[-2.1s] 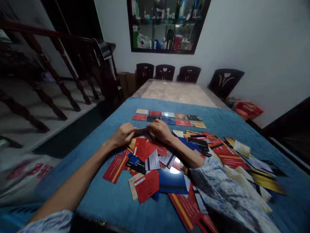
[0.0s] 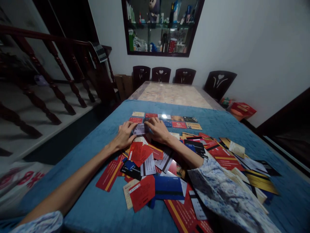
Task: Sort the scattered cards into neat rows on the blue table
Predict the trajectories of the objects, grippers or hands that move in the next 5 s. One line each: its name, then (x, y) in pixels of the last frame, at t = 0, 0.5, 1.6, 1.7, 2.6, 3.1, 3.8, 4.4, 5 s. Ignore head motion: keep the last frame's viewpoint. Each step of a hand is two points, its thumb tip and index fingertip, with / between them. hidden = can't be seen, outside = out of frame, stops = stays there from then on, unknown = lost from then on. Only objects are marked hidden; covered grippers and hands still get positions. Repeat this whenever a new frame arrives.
pale lavender card: (139, 129) (149, 125) (164, 114) stops
left hand: (135, 135)/(138, 125) (143, 130)/(147, 122) (158, 118)/(160, 115) (158, 117)/(159, 116) (158, 119)/(160, 118) (157, 119)/(159, 118) (157, 119)/(160, 119) (154, 118)/(158, 116) (141, 127)/(144, 125)
right hand: (149, 133)/(145, 124) (156, 130)/(153, 121) (170, 119)/(169, 115) (169, 119)/(169, 116) (169, 120)/(169, 117) (170, 120)/(169, 117) (170, 120)/(167, 117) (171, 118)/(168, 113) (159, 122)/(156, 122)

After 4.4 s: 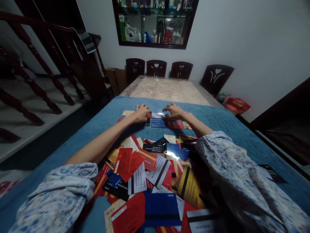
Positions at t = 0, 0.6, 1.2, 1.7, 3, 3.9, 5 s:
red card with emblem: (123, 160) (123, 160) (123, 160) (124, 158) (130, 147) (130, 146) (129, 144)
left hand: (146, 118)/(151, 115) (131, 129)/(136, 127) (119, 140)/(121, 142) (119, 143)/(121, 145) (124, 148)/(130, 144) (122, 150)/(129, 146) (121, 146)/(128, 144)
right hand: (166, 117)/(163, 112) (153, 123)/(148, 123) (135, 144)/(128, 147) (133, 152)/(125, 152) (132, 145)/(132, 141) (134, 146)/(133, 140) (137, 143)/(137, 144)

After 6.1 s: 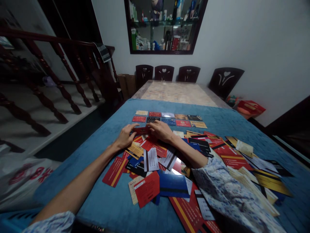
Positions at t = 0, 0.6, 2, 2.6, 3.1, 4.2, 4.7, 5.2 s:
red card with emblem: (141, 130) (140, 129) (147, 124) (164, 125) (178, 122) (187, 121) stops
left hand: (135, 132)/(139, 126) (134, 132)/(136, 127) (140, 130)/(142, 121) (155, 130)/(158, 121) (168, 127)/(171, 120) (179, 125)/(180, 121) (178, 124)/(177, 124) (175, 123)/(178, 121)
right hand: (151, 129)/(146, 127) (151, 131)/(146, 128) (153, 129)/(149, 119) (168, 129)/(165, 119) (181, 129)/(178, 119) (190, 126)/(186, 121) stops

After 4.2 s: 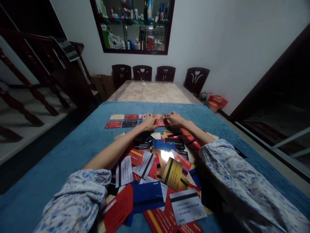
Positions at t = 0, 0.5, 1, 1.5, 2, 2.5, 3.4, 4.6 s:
red card with emblem: (122, 153) (122, 153) (122, 153) (122, 153) (122, 153) (122, 153) (122, 151) (122, 142)
left hand: (156, 127)/(157, 122) (156, 126)/(155, 126) (152, 126)/(155, 123) (138, 129)/(140, 130) (124, 137)/(125, 139) (116, 144)/(120, 146) (118, 149)/(120, 153) (116, 143)/(121, 143)
right hand: (167, 126)/(164, 122) (166, 127)/(165, 124) (166, 126)/(164, 124) (161, 124)/(159, 123) (149, 127)/(146, 127) (131, 145)/(127, 144) (132, 147)/(127, 147) (134, 138)/(130, 138)

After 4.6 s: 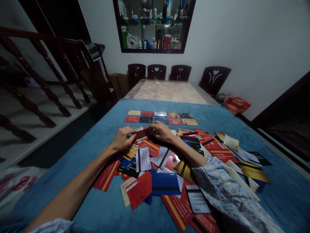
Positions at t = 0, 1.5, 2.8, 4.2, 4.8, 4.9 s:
red card with emblem: (142, 133) (141, 131) (142, 131) (143, 130) (151, 128) (154, 128)
left hand: (135, 135)/(139, 134) (138, 133)/(141, 132) (135, 135)/(138, 129) (138, 136)/(140, 127) (145, 134)/(148, 126) (148, 133)/(150, 126)
right hand: (150, 132)/(147, 131) (143, 130)/(140, 128) (150, 134)/(145, 127) (151, 134)/(147, 125) (159, 133)/(155, 124) (161, 132)/(157, 125)

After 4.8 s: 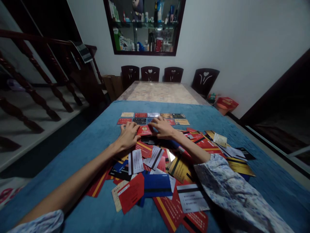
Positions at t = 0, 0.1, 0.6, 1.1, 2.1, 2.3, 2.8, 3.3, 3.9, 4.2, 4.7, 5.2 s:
red card with emblem: (144, 130) (147, 130) (158, 127) (166, 123) (169, 120) stops
left hand: (139, 136)/(141, 128) (141, 135)/(143, 128) (152, 131)/(154, 126) (161, 129)/(162, 124) (163, 125)/(164, 121) (163, 125)/(163, 121) (163, 124)/(163, 122) (162, 123)/(163, 122) (145, 123)/(147, 124) (137, 127)/(139, 128) (128, 134)/(130, 136) (131, 140)/(133, 139)
right hand: (152, 134)/(148, 126) (154, 134)/(150, 126) (164, 132)/(160, 124) (172, 129)/(168, 122) (174, 125)/(171, 121) (174, 126)/(171, 120) (173, 125)/(171, 122) (174, 125)/(171, 121) (171, 122)/(169, 122) (166, 122)/(164, 123) (147, 127)/(144, 127) (139, 134)/(130, 134)

